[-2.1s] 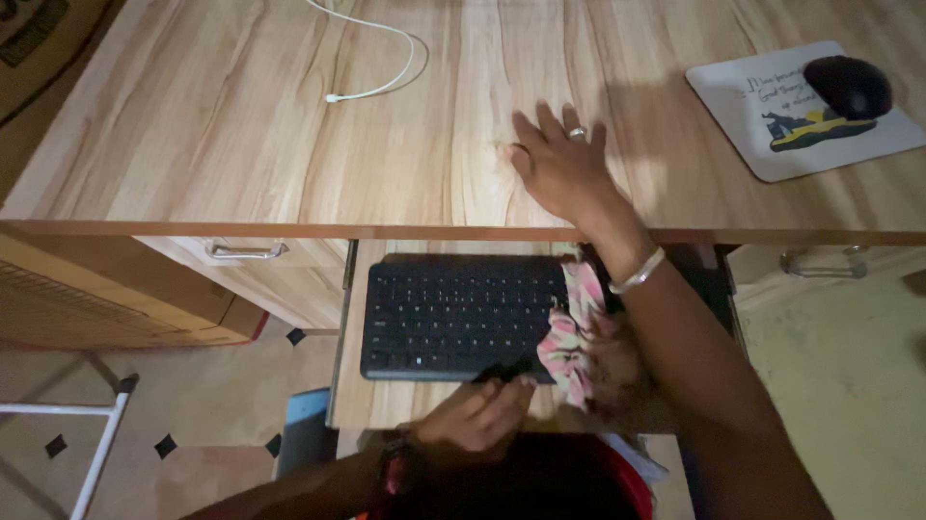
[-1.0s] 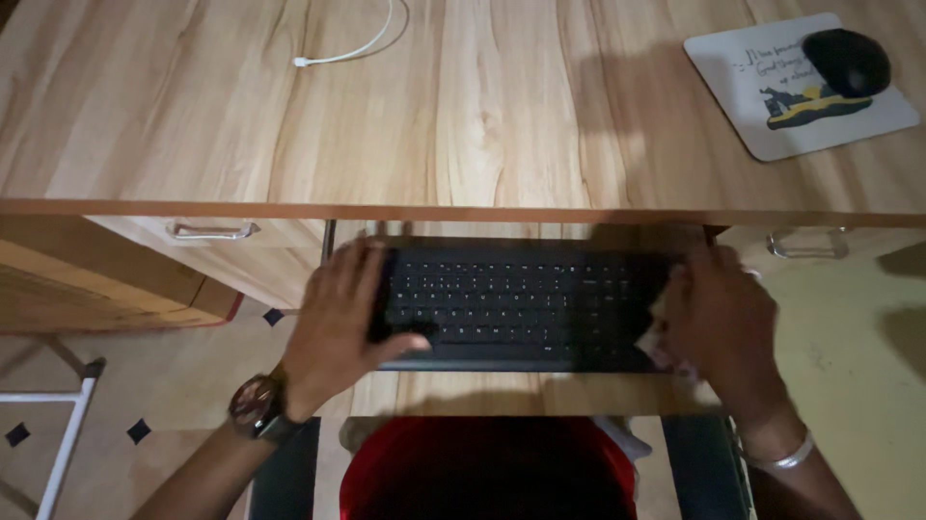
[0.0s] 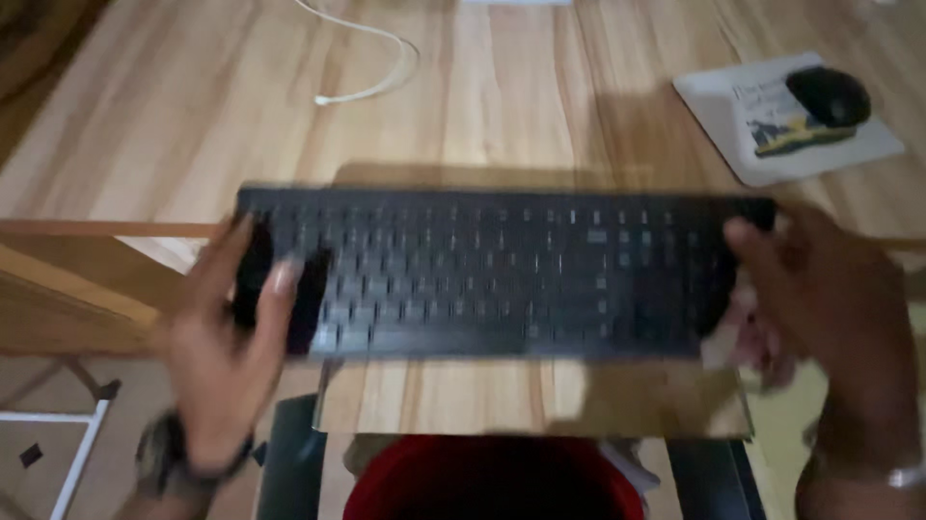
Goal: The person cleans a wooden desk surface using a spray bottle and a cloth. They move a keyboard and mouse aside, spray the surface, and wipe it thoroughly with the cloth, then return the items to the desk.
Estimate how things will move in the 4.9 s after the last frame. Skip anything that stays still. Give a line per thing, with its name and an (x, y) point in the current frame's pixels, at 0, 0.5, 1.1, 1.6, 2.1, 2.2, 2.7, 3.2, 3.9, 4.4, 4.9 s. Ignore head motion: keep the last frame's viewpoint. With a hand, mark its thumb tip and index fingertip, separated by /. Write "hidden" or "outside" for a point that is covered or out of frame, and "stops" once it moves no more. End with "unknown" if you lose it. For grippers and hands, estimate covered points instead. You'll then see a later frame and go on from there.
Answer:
black keyboard: (499, 272) (588, 133) (324, 39) (319, 29) (248, 37) stops
pink checked cloth: (750, 339) (771, 174) (505, 80) (482, 91) (469, 93) (487, 116) (641, 174) (668, 151) (679, 166) (470, 76) (422, 88)
spray bottle with blue trigger: hidden hidden hidden hidden hidden hidden hidden outside outside (663, 56) (600, 109)
left hand: (283, 264)/(242, 220) (446, 81)/(432, 82) outside (257, 6)/outside (449, 142)/(455, 123) (476, 162)/(480, 138) (605, 192)/(612, 144) (643, 143)/(662, 110) (652, 154)/(673, 114) (426, 84)/(415, 69) (363, 75)/(355, 63)
right hand: (739, 235)/(779, 222) (745, 92)/(775, 109) outside/(486, 18) (427, 26)/(452, 9) (478, 141)/(459, 103) (502, 162)/(487, 121) (690, 111)/(689, 80) outside outside (652, 58)/outside (552, 75)/(550, 56)

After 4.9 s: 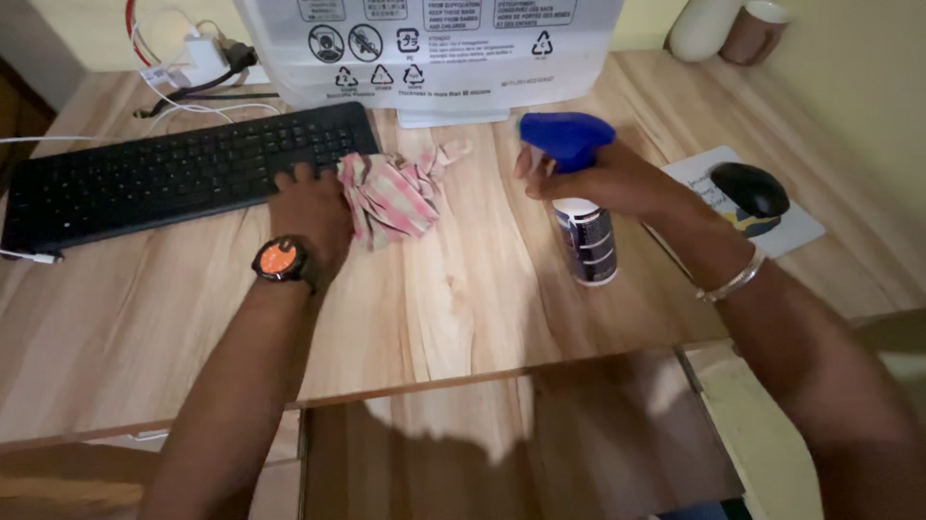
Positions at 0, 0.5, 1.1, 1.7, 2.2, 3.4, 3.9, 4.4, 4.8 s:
pink checked cloth: (394, 195) (396, 199) (368, 190) (387, 202) (408, 198) (423, 203) (424, 196) (447, 207) (447, 224)
spray bottle with blue trigger: (583, 217) (547, 250) (542, 264) (549, 260) (646, 213) (502, 168) (580, 104) (597, 127) (597, 127)
left hand: (335, 194)/(325, 183) (344, 192)/(333, 190) (306, 174)/(297, 177) (337, 185)/(327, 188) (366, 199)/(361, 191) (386, 207)/(382, 188) (397, 204)/(391, 181) (407, 225)/(414, 206) (395, 189)/(402, 154)
right hand: (531, 190)/(526, 172) (519, 236)/(507, 216) (555, 275)/(534, 262) (552, 266)/(544, 248) (606, 203)/(612, 189) (540, 122)/(564, 97) (589, 79)/(606, 61) unknown

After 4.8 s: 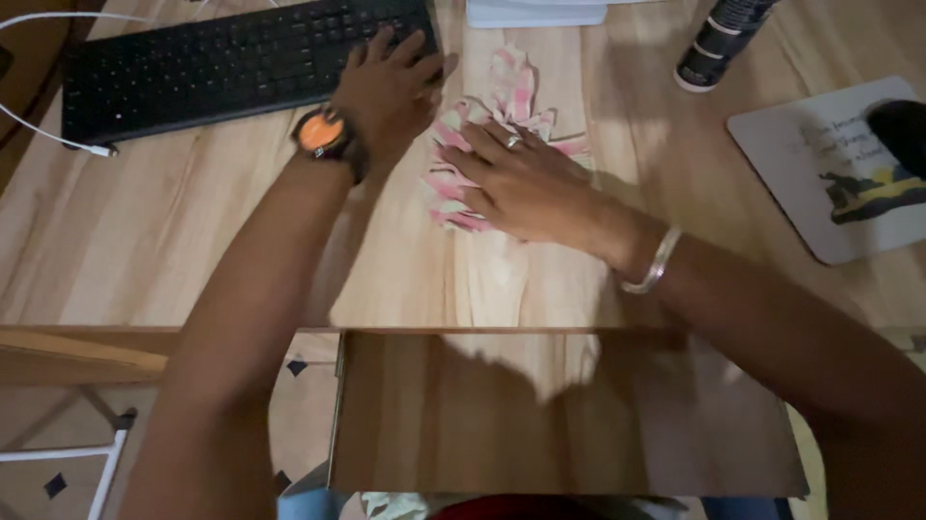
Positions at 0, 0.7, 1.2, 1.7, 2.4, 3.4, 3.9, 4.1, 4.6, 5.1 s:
pink checked cloth: (495, 152) (479, 163) (584, 160) (561, 213) (394, 239) (432, 174) (440, 244) (502, 155) (477, 242) (523, 206)
left hand: (434, 101)/(445, 55) (432, 87)/(440, 64) (449, 152)/(463, 108) (477, 227)/(484, 161) (400, 293)/(375, 222) (434, 220)/(437, 160) (449, 123)/(457, 107) (479, 130)/(478, 119) (478, 159)/(469, 148) (473, 166)/(457, 158)
right hand: (466, 193)/(446, 146) (469, 234)/(466, 204) (569, 210)/(549, 176) (557, 266)/(536, 226) (415, 248)/(390, 238) (443, 206)/(451, 139) (477, 295)/(448, 233) (512, 206)/(503, 189) (513, 291)/(484, 254) (518, 255)/(505, 223)

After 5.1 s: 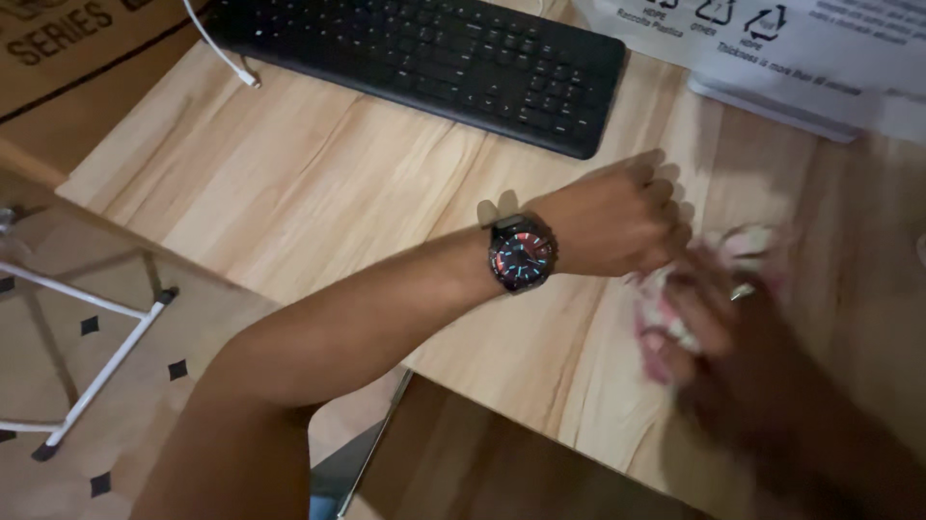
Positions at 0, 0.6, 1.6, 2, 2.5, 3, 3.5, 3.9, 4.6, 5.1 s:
pink checked cloth: (694, 303) (735, 270) (662, 305) (703, 288) (712, 283) (674, 300) (659, 320) (673, 318) (660, 310) (724, 266)
left hand: (660, 242)/(645, 227) (657, 234)/(655, 217) (650, 228)/(645, 216) (651, 226)/(653, 212) (656, 228)/(662, 211) (658, 224)/(687, 198) (662, 224)/(685, 202) (660, 221)/(677, 201) (662, 220)/(679, 198) (666, 218)/(693, 195)
right hand: (664, 351)/(665, 313) (719, 333)/(695, 290) (658, 341)/(646, 291) (670, 329)/(676, 282) (680, 315)/(685, 277) (658, 332)/(659, 284) (657, 336)/(657, 281) (652, 346)/(676, 271) (673, 326)/(661, 285) (777, 266)/(746, 245)

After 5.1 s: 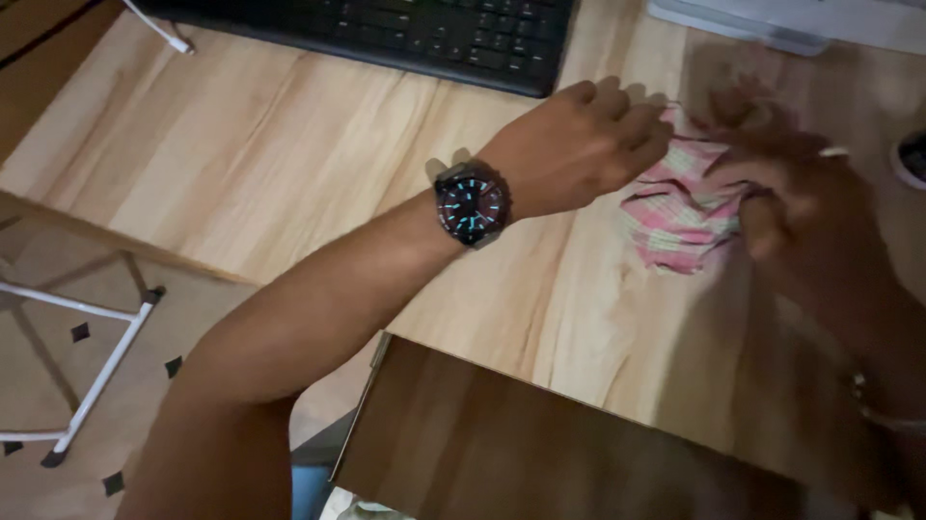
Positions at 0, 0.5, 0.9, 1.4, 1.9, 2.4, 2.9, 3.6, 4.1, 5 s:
pink checked cloth: (692, 199) (638, 252) (725, 164) (676, 224) (672, 206) (703, 163) (695, 189) (720, 162) (685, 190) (671, 146)
left hand: (627, 154)/(653, 126) (624, 152)/(639, 127) (613, 143)/(640, 113) (615, 149)/(642, 120) (617, 152)/(638, 126) (617, 151)/(636, 126) (616, 154)/(642, 126) (607, 146)/(637, 125) (611, 154)/(652, 129) (697, 320)/(727, 278)
right hand: (744, 194)/(713, 174) (628, 265)/(629, 197) (724, 195)/(722, 123) (714, 217)/(682, 221) (632, 263)/(628, 208) (682, 224)/(686, 144) (681, 237)/(682, 178) (705, 216)/(714, 180) (661, 231)/(668, 190) (676, 191)/(692, 169)

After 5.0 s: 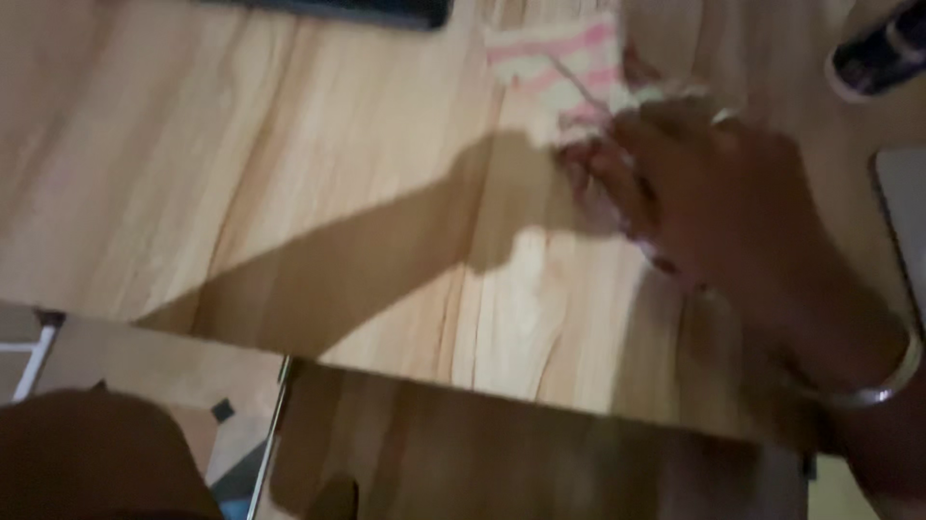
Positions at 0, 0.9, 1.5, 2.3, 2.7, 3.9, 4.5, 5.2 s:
pink checked cloth: (586, 94) (604, 205) (595, 90) (592, 78) (636, 68) (626, 64) (576, 108) (386, 161)
left hand: (601, 350)/(637, 299) (612, 293)/(603, 177) (601, 143)/(597, 39) (603, 123)/(630, 44) (659, 129)/(658, 33) (634, 136)/(654, 13) (579, 165)/(612, 49) (378, 225)/(382, 103)
right hand: (592, 157)/(613, 123) (626, 155)/(618, 86) (752, 74)/(756, 44) (708, 133)/(683, 96) (764, 81)/(740, 53) (710, 111)/(701, 77) (696, 111)/(694, 65) (666, 124)/(663, 83)

